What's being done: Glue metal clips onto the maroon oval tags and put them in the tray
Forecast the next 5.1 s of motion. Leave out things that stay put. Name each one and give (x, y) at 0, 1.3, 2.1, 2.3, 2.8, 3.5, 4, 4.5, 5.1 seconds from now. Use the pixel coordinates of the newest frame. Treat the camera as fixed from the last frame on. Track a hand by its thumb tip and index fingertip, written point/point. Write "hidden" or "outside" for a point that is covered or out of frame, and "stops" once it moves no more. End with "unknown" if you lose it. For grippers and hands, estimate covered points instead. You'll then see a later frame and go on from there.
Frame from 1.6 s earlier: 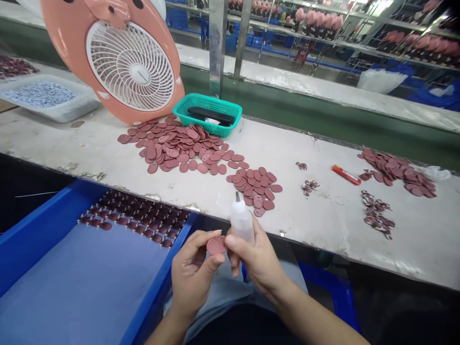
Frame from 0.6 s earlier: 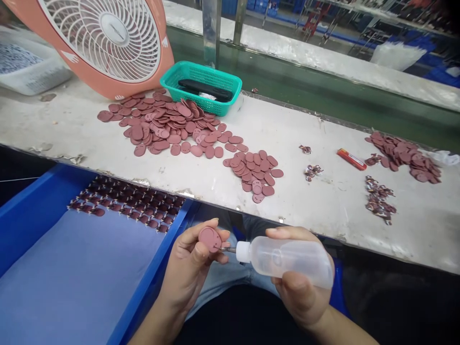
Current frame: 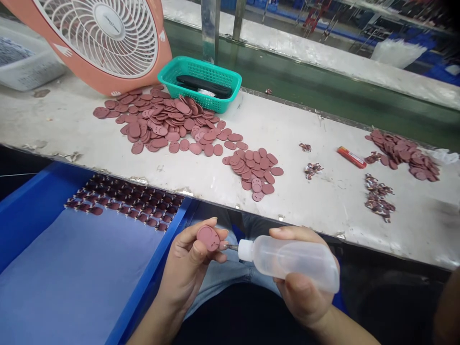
clear plastic glue bottle: (291, 262) (295, 167) (281, 123) stops
maroon oval tag: (208, 239) (192, 228) (203, 229) (207, 229) (216, 229) (230, 267) (228, 263) (227, 263) (226, 273)
small metal clip: (268, 91) hidden hidden hidden (329, 143) (246, 272) (240, 274) (238, 284) (220, 311)
left hand: (205, 241)/(213, 221) (197, 226)/(195, 214) unknown
right hand: (291, 273)/(276, 233) (326, 155)/(281, 157) (314, 92)/(318, 92) (318, 91)/(323, 93) (319, 149)/(310, 146) (247, 270)/(239, 260) (244, 270)/(236, 264) (244, 274)/(235, 275) (249, 289)/(234, 287)

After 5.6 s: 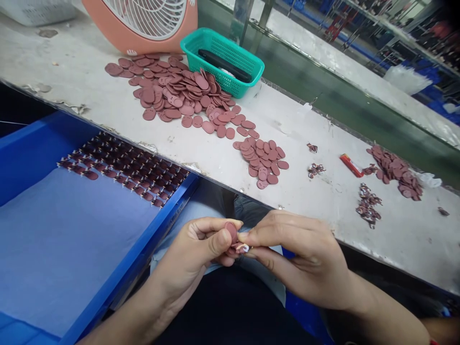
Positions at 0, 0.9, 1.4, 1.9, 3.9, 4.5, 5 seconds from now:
maroon oval tag: (231, 235) (223, 230) (221, 227) (223, 195) hidden hidden hidden
small metal clip: (242, 249) (231, 233) (225, 232) (221, 204) hidden hidden hidden
left hand: (238, 228)/(240, 227) (226, 222)/(230, 228) (227, 227)/(227, 225) (203, 212)/(202, 203) (197, 178)/(206, 153) (247, 143)/(245, 140) (246, 164)/(235, 158)
right hand: (248, 249)/(239, 246) (236, 257)/(229, 218) (230, 238)/(224, 234) (230, 212)/(226, 202) (314, 103)/(319, 99) (309, 116)/(308, 114) (271, 133)/(272, 134)

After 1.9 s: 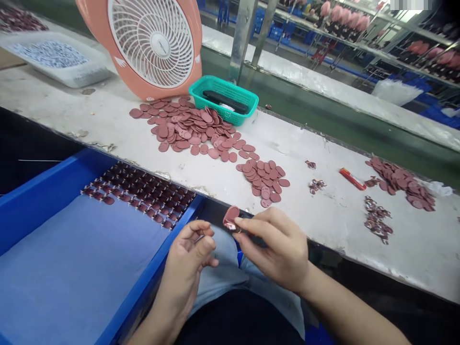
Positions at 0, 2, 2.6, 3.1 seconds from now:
left hand: (215, 233)/(212, 223) (206, 199)/(215, 178) (250, 164)/(248, 162) (250, 187)/(240, 181)
right hand: (239, 232)/(235, 223) (309, 124)/(313, 120) (305, 136)/(304, 133) (270, 157)/(271, 156)

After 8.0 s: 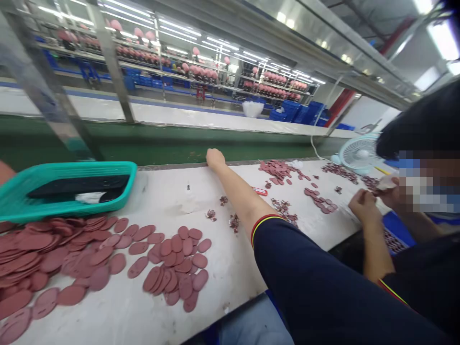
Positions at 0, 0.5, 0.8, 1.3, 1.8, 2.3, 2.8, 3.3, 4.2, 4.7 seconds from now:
small metal clip: (200, 196) (215, 322) hidden hidden hidden hidden hidden hidden hidden hidden
right hand: (200, 157)/(203, 152) (217, 298)/(205, 295) unknown

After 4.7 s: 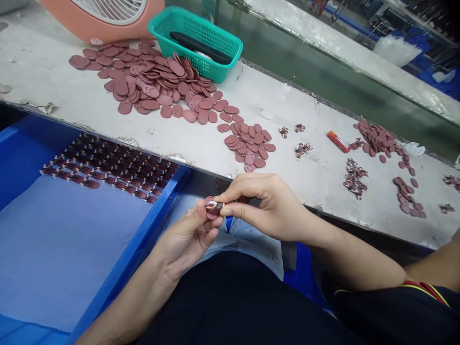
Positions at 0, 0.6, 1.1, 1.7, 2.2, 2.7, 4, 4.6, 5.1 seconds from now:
clear plastic glue bottle: (278, 103) (278, 103) (278, 103) (278, 103) (278, 103) (278, 103) (248, 191) (318, 202) (300, 212)
maroon oval tag: (212, 207) (214, 193) (191, 182) (99, 195) (104, 196) hidden (104, 185) stops
small metal clip: (215, 206) (217, 194) (181, 195) (90, 194) (96, 195) hidden (97, 182) stops
maroon oval tag: hidden hidden hidden hidden hidden hidden (221, 214) (205, 194) (213, 200)
left hand: (208, 204)/(209, 207) (193, 194)/(212, 192) (184, 192)/(178, 192) (92, 190)/(91, 192) (100, 187)/(96, 190) (162, 163)/(156, 143) (234, 232)/(224, 207) (198, 189)/(208, 177) (209, 200)/(216, 184)
right hand: (220, 210)/(215, 208) (219, 198)/(212, 192) (183, 198)/(165, 187) (218, 202)/(205, 197) (237, 192)/(229, 187) (270, 115)/(287, 97) (225, 198)/(230, 190) (321, 207)/(300, 183) unknown

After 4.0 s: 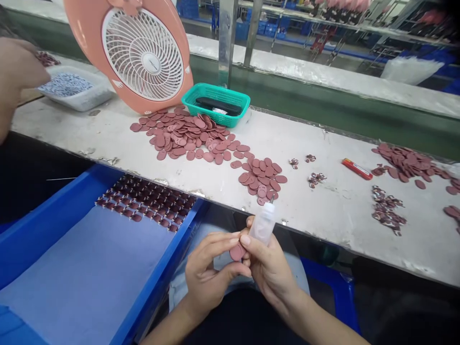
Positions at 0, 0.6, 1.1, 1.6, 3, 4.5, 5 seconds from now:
clear plastic glue bottle: (262, 226) (331, 242) (315, 252) (300, 260) (301, 252) (279, 135) (279, 135)
maroon oval tag: (237, 249) (222, 229) (229, 236) (227, 235) (225, 235) hidden (231, 230)
left hand: (250, 270)/(239, 243) (216, 225)/(225, 212) (226, 237)/(232, 220) (223, 236)/(229, 221) (222, 233)/(228, 219) unknown
right hand: (240, 234)/(245, 224) (333, 250)/(311, 221) unknown

